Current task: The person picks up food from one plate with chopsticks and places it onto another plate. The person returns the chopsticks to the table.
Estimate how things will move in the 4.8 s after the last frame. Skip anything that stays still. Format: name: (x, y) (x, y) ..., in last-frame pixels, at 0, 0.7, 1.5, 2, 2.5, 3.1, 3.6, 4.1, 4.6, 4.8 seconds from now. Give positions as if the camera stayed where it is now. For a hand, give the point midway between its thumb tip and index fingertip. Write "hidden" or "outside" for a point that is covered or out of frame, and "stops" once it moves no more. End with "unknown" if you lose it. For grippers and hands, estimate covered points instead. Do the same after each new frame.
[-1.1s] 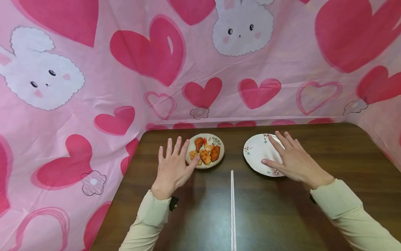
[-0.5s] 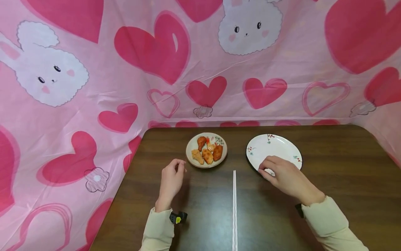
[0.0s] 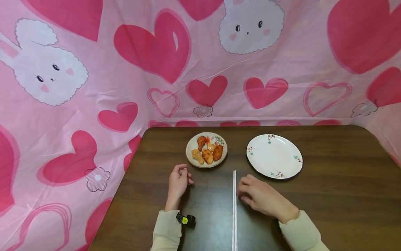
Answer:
pair of pale pink chopsticks: (235, 211) (234, 210) (234, 210) (236, 211) (236, 210) (238, 185) (241, 175) (242, 173) (249, 177) (250, 178)
left hand: (186, 168) (190, 159) stops
right hand: (241, 199) (234, 218) (232, 219) (233, 220) (229, 217) (236, 189) (240, 179) (242, 177) (249, 178) (250, 179)

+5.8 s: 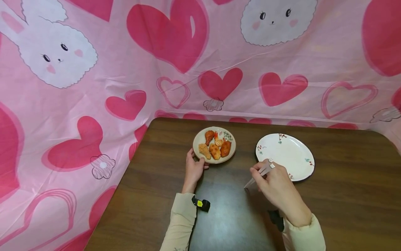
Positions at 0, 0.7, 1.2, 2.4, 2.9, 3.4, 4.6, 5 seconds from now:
pair of pale pink chopsticks: (259, 175) (260, 175) (259, 176) (260, 168) (255, 157) (245, 147) (243, 142) (232, 144)
right hand: (253, 174) (254, 175) (254, 178) (251, 165) (245, 154) (241, 142) (240, 136) (225, 140)

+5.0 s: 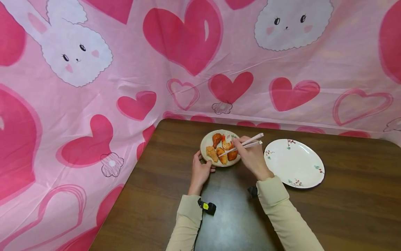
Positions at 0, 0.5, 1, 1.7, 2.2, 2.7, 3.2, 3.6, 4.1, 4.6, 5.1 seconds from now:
pair of pale pink chopsticks: (241, 147) (235, 148) (234, 142) (236, 141) (237, 141) (246, 148) (253, 154) (254, 158) stops
right hand: (234, 143) (227, 148) (228, 140) (229, 137) (228, 141) (237, 145) (247, 149) (248, 150) stops

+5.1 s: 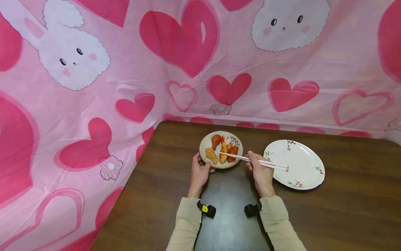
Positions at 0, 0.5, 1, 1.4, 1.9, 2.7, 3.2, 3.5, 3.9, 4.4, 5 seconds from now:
pair of pale pink chopsticks: (254, 160) (260, 159) (266, 157) (277, 155) (305, 153) (321, 158) (319, 159) stops
golden chicken wing with brown spots: (224, 154) (228, 149) (231, 146) (240, 142) (264, 135) (281, 138) (281, 142) (282, 146) stops
right hand: (249, 153) (256, 151) (263, 149) (273, 147) (303, 144) (321, 147) (317, 149) (316, 150) stops

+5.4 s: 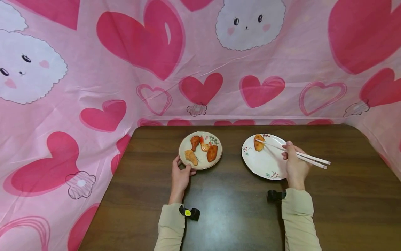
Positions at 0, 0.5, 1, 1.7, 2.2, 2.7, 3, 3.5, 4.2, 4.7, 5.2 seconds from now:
pair of pale pink chopsticks: (292, 152) (299, 152) (297, 151) (286, 149) (272, 150) (258, 153) (240, 156) (224, 157) (214, 159) (210, 161) (207, 161)
right hand: (289, 143) (297, 144) (294, 141) (280, 139) (266, 141) (249, 145) (233, 149) (216, 152) (207, 155) (200, 155) (197, 155)

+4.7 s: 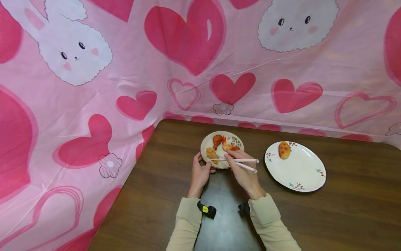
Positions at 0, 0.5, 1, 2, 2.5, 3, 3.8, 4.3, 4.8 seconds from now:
right hand: (225, 154) (222, 154) (223, 154) (229, 159) (232, 157) (233, 155) (225, 157) (231, 158) (233, 158)

